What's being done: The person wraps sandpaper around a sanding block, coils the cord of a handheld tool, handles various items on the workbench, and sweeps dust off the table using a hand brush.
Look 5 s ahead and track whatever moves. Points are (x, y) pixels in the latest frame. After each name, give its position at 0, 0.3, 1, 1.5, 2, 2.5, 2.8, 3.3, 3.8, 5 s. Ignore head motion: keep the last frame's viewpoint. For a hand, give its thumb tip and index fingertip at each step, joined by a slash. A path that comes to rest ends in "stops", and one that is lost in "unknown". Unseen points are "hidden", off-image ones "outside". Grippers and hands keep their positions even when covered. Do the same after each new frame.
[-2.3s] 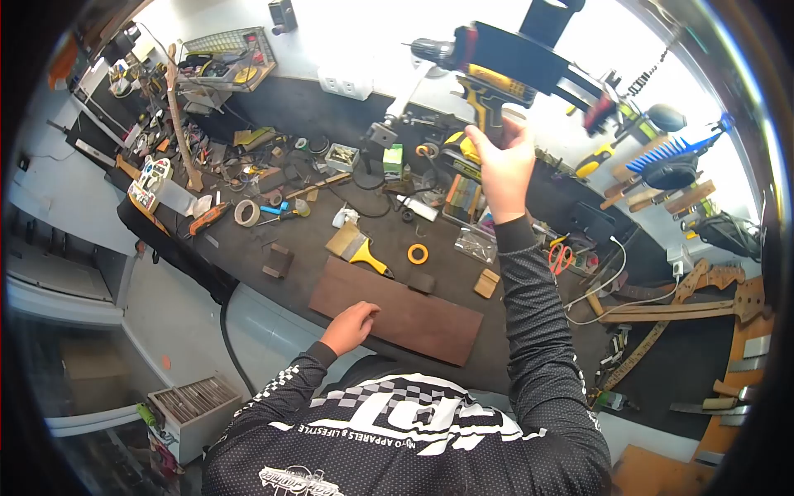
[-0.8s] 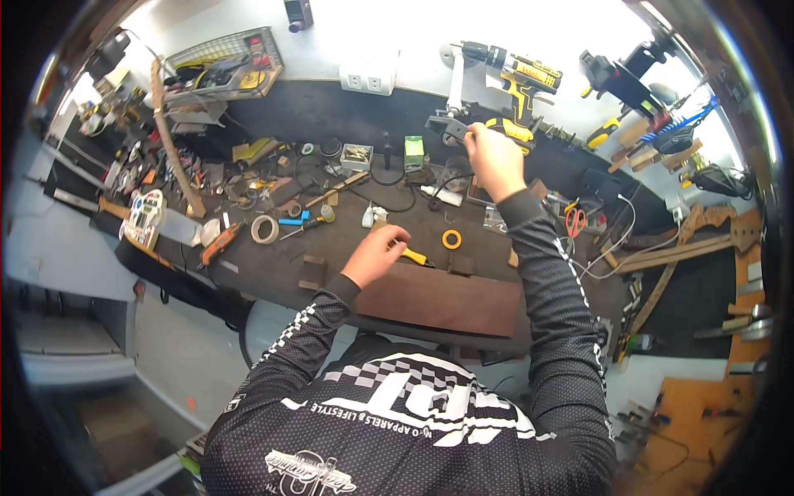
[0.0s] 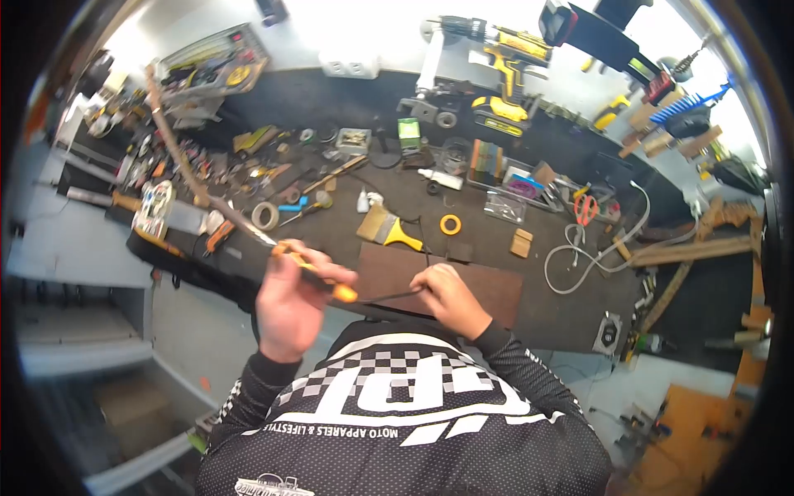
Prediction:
orange and black corded soldering iron: (295, 260) (207, 325) (157, 309) (92, 287) (60, 272) (78, 280) (196, 363) (228, 370) (231, 357) (258, 349)
left hand: (283, 252)/(304, 249) (220, 335)/(222, 317) (172, 300)/(162, 291) (103, 300)/(105, 282) (77, 292)/(74, 264) (99, 305)/(87, 275) (195, 369)/(195, 341) (220, 379)/(224, 355) (225, 369)/(231, 347) (263, 346)/(258, 334)
right hand: (421, 294)/(419, 288) (380, 256)/(373, 248) (259, 334)/(254, 318) (186, 293)/(194, 280) (141, 272)/(162, 266) (188, 311)/(198, 305) (170, 286)/(184, 277) (230, 305)/(240, 292) (257, 283)/(265, 271) (266, 354)/(259, 347)

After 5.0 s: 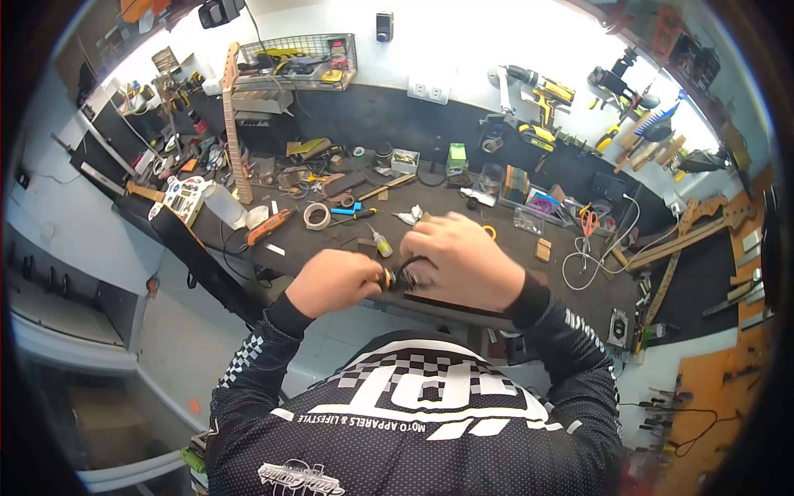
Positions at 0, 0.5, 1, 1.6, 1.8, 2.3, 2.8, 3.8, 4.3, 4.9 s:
orange and black corded soldering iron: (387, 279) (396, 239) (493, 170) (516, 149) (517, 149) (467, 217) (439, 211) (489, 323) (539, 397) (506, 338)
left hand: (375, 289)/(368, 279) (391, 250)/(386, 241) (482, 177)/(491, 160) (522, 147)/(524, 142) (524, 153)/(529, 139) (458, 226)/(462, 226) (423, 219)/(422, 222) (506, 315)/(515, 310) (560, 397)/(561, 390) (573, 381)/(571, 364)
right hand: (417, 266)/(414, 257) (410, 255)/(402, 251) (495, 158)/(482, 163) (515, 140)/(502, 137) (517, 146)/(503, 146) (500, 200)/(486, 193) (559, 223)/(556, 222) (543, 421)/(555, 401) (525, 408)/(506, 390) (532, 401)/(531, 396)

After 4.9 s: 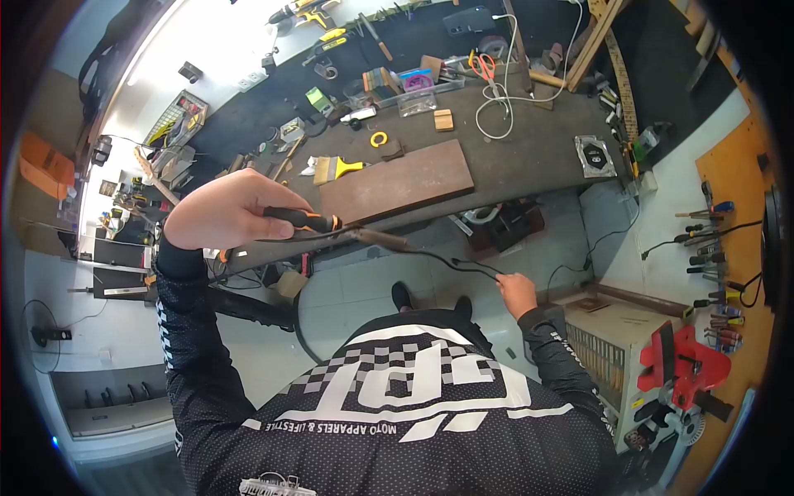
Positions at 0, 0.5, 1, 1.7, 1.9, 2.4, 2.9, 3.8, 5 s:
orange and black corded soldering iron: (330, 224) (332, 234) (392, 221) (243, 286) (232, 284) (236, 299) (247, 305) (250, 308) (277, 299)
left hand: (287, 234)/(303, 218) (284, 234)/(309, 218) (368, 243)/(373, 245) (251, 276)/(258, 267) (246, 291)/(247, 282) (238, 305)/(230, 292) (247, 313)/(239, 296) (247, 320)/(238, 305) (250, 275)/(266, 283)
right hand: (500, 282)/(498, 277) (526, 263)/(530, 263) (394, 289)/(389, 257) (258, 263)/(254, 250) (244, 284)/(237, 271) (255, 304)/(246, 296) (269, 310)/(264, 304) (276, 315)/(275, 309) (373, 276)/(376, 272)

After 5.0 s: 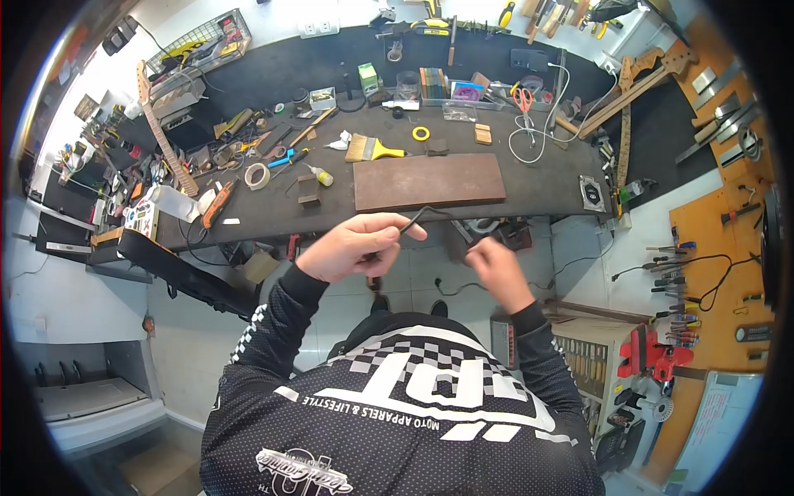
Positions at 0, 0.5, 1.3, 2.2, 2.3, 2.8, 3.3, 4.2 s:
orange and black corded soldering iron: (373, 270) (407, 253) (446, 248) (410, 277) (413, 280) (410, 245) (424, 266) (452, 232)
left hand: (397, 229)/(410, 244) (417, 239)/(420, 260) (435, 241)/(442, 259) (401, 231)/(436, 245) (382, 211)/(431, 213) (405, 199)/(429, 184) (404, 208)/(430, 225) (424, 205)/(439, 221)
right hand: (472, 257)/(474, 253) (454, 240)/(465, 237) (470, 231)/(483, 224) (488, 221)/(488, 219) (494, 226)/(491, 224) (449, 273)/(451, 267) (478, 231)/(464, 239) (455, 250)/(438, 213)

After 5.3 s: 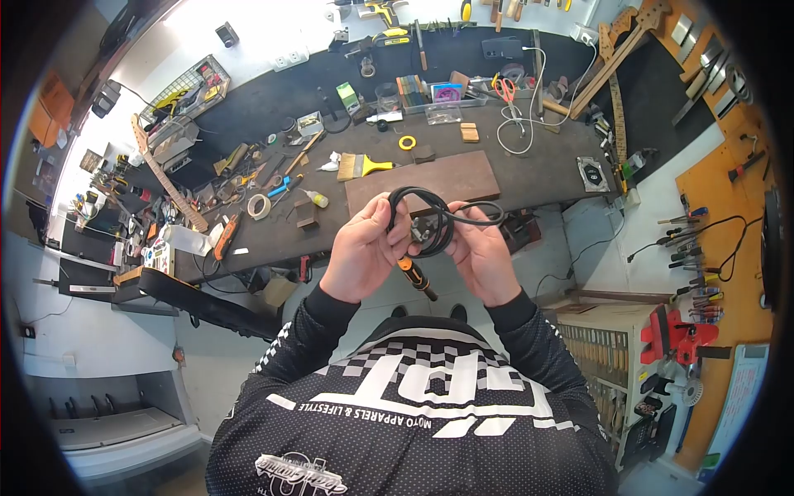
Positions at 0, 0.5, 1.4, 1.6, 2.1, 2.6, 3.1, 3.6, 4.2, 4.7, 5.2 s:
orange and black corded soldering iron: (416, 273) (402, 252) (336, 278) (321, 273) (312, 241) (307, 224) (343, 152) (398, 99) (370, 90) (361, 66) (357, 46)
left hand: (381, 198)/(401, 209) (368, 205)/(386, 210) (330, 224)/(343, 245) (324, 222)/(327, 231) (301, 211)/(313, 220) (307, 196)/(318, 195) (342, 156)/(348, 144) (384, 81)/(391, 79) (343, 83)/(359, 81) (334, 71)/(350, 66) (334, 58)/(350, 54)
right hand: (461, 213)/(447, 209) (409, 263)/(401, 239) (347, 226)/(344, 207) (345, 251)/(338, 213) (327, 230)/(327, 215) (312, 221)/(317, 178) (361, 155)/(350, 136) (414, 98)/(400, 81) (388, 104)/(380, 89) (373, 73)/(362, 56) (366, 57)/(360, 42)

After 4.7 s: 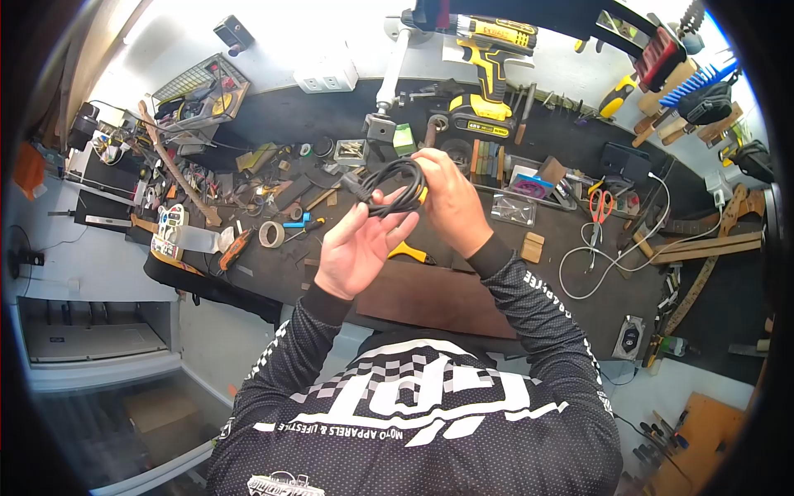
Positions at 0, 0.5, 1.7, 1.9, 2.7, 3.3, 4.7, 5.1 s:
orange and black corded soldering iron: (407, 190) (416, 130) stops
sandpaper strip with tan printed backing: (416, 167) (416, 167) (416, 167) (416, 167) (416, 167) (408, 168) (382, 231) (389, 245)
small black tape roll: hidden hidden hidden hidden (404, 225) (421, 224) (407, 222) (407, 222)
left hand: (354, 201)/(385, 193) (369, 149)/(397, 154) (393, 169)/(426, 173) (402, 182)/(437, 185) (390, 225)/(396, 227) (415, 228)/(408, 217) (385, 252)/(369, 243) (383, 265)/(361, 258)
right hand: (427, 189)/(417, 162) (428, 147)/(427, 118) (449, 186)/(453, 165) (440, 211)/(450, 196) (418, 221)/(409, 210) (417, 181)/(417, 168) (412, 231)/(405, 220) (435, 233)/(442, 210)

